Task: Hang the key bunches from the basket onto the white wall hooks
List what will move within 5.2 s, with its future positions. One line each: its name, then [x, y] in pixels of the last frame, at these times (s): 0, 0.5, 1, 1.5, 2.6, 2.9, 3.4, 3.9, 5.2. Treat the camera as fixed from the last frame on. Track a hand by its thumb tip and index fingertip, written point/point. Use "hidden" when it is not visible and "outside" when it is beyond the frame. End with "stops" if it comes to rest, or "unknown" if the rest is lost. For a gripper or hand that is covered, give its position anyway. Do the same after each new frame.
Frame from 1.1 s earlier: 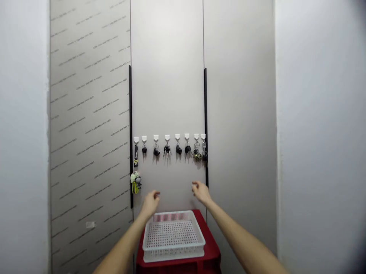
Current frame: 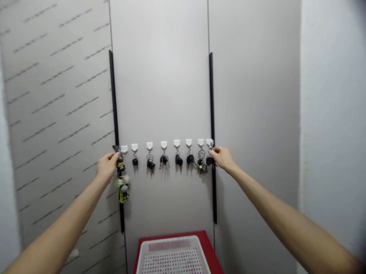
key bunch with black strap and green charms: [122, 180] [159, 248] [169, 254] stops
small black key bunch: [135, 161] [135, 161] [135, 161] [130, 158] [156, 266] [155, 269] stops
bunch of black-headed keys: [150, 164] [150, 164] [150, 164] [146, 163] [162, 253] [164, 253] [164, 253] [164, 253] hidden
splayed bunch of black-headed keys: [164, 160] [164, 160] [164, 160] [164, 160] [164, 160] [163, 161] [164, 147] [165, 153] hidden
compact bunch of black-headed keys: [178, 160] [178, 160] [178, 160] [178, 160] [178, 160] [177, 160] [179, 152] [174, 176] hidden
black key set with metal ring: [210, 159] [188, 260] [174, 250] [174, 250] [174, 250] [174, 250] [174, 250] [174, 250] hidden
left hand: [119, 156]/[121, 159] [155, 217]/[154, 228] [146, 215]/[145, 219] [132, 158]/[132, 157] [157, 247]/[160, 241] [161, 167]/[158, 162] [160, 149]/[162, 150] [157, 147]/[158, 150] [186, 166]/[184, 163]
right hand: [209, 154]/[209, 158] [190, 248]/[188, 254] [168, 220]/[166, 227] [146, 167]/[145, 163] [168, 236]/[162, 239] [177, 167]/[180, 161] [178, 148]/[177, 146] [172, 168]/[170, 168] [200, 159]/[201, 159]

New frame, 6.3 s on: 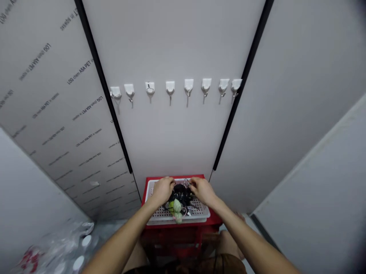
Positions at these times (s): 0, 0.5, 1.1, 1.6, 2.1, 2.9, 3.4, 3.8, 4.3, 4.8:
black-headed keys on a ring: [178, 190] hidden hidden hidden hidden [190, 173] [224, 117] [233, 101] [233, 108] [233, 108]
key bunch with gold charm: [188, 190] [193, 199] [193, 199] [193, 199] [193, 199] [193, 199] [193, 199] [193, 199] [193, 199] hidden
left hand: [174, 183]/[176, 185] [177, 155]/[179, 170] [186, 120]/[189, 144] [177, 183]/[177, 185] [178, 189]/[178, 188] [184, 176]/[184, 172] [229, 118]/[225, 116] [233, 107]/[230, 103] [194, 165]/[196, 162] [175, 194]/[179, 190]
right hand: [192, 186]/[189, 187] [194, 156]/[194, 171] [210, 123]/[208, 146] [185, 179]/[187, 185] [188, 186]/[184, 186] [192, 168]/[192, 170] [233, 109]/[233, 108] [242, 94]/[239, 94] [213, 152]/[210, 151] [186, 193]/[182, 191]

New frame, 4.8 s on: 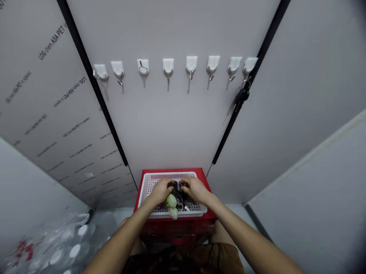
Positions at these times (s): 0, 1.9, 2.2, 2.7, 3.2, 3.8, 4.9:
compact bunch of black-headed keys: hidden hidden hidden hidden hidden [182, 182] [211, 87]
key bunch with gold charm: hidden [229, 98] [223, 105] stops
left hand: [172, 189]/[176, 184] [231, 85]/[230, 80] [217, 104]/[218, 97] [171, 185]/[175, 181] [170, 189]/[175, 187] [185, 187]/[188, 178] [213, 91]/[216, 92]
right hand: [183, 188]/[179, 185] [241, 75]/[241, 73] [239, 84]/[236, 79] [188, 186]/[183, 184] [184, 186]/[183, 189] [185, 176]/[184, 179] [219, 76]/[213, 76]

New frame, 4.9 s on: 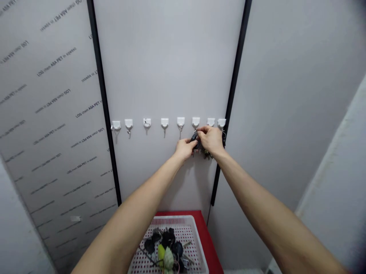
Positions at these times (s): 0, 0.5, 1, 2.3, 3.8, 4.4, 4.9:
bunch of black-headed keys: hidden hidden hidden [168, 220] [179, 133] [180, 140] [180, 140]
left hand: [197, 142]/[199, 142] [168, 203]/[170, 197] [159, 242]/[164, 235] [168, 228]/[168, 219] [178, 136]/[177, 134] [166, 212]/[168, 206] [165, 242]/[168, 240]
right hand: [200, 132]/[196, 131] outside [179, 240]/[166, 236] [171, 217]/[174, 222] [184, 128]/[181, 127] [180, 199]/[175, 196] [182, 256]/[172, 250]

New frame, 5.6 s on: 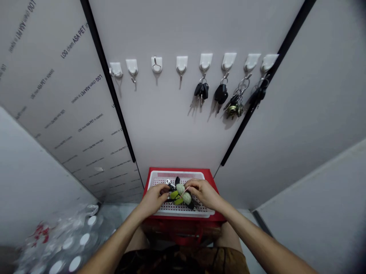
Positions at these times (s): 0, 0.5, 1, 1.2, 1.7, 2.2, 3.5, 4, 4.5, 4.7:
key bunch with black strap and green charms: [182, 194] [182, 198] [181, 199] [180, 199] [182, 172] [179, 117] [176, 128] stops
splayed bunch of black-headed keys: hidden hidden hidden hidden hidden [190, 199] [190, 199] [190, 199] [190, 199] [183, 198]
left hand: [167, 194]/[172, 190] [180, 189]/[179, 192] [172, 193]/[175, 182] [171, 193]/[173, 184] [186, 161]/[183, 155] [180, 94]/[173, 89] unknown
right hand: [189, 189]/[184, 192] [186, 186]/[186, 190] [179, 188]/[178, 187] [182, 184]/[179, 187] [187, 145]/[190, 150] [185, 74]/[185, 79] [187, 154]/[184, 149] [199, 192]/[194, 189] [192, 201]/[190, 195] [188, 196]/[187, 195]

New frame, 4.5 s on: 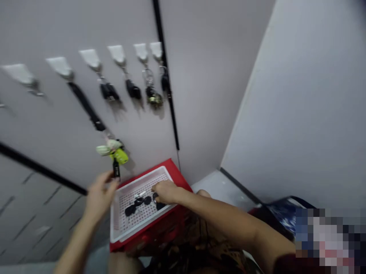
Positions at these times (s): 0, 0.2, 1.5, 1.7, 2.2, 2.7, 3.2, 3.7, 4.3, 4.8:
splayed bunch of black-headed keys: [158, 201] [151, 203] [107, 190] [105, 202] [65, 157] [56, 108] [66, 115] stops
left hand: [126, 183]/[125, 178] [143, 208]/[146, 198] [81, 198]/[88, 203] [79, 206]/[85, 210] [2, 155]/[19, 158] [6, 96]/[14, 102] [30, 123]/[34, 121] [39, 143]/[41, 129] [122, 215]/[126, 208] [128, 214]/[130, 210]
right hand: [156, 201]/[155, 196] [151, 198]/[150, 198] [97, 198]/[90, 199] [92, 200]/[89, 201] [11, 151]/[31, 156] [16, 93]/[10, 88] [38, 120]/[28, 111] [40, 125]/[26, 117] [136, 207]/[131, 205] [136, 206]/[135, 206]

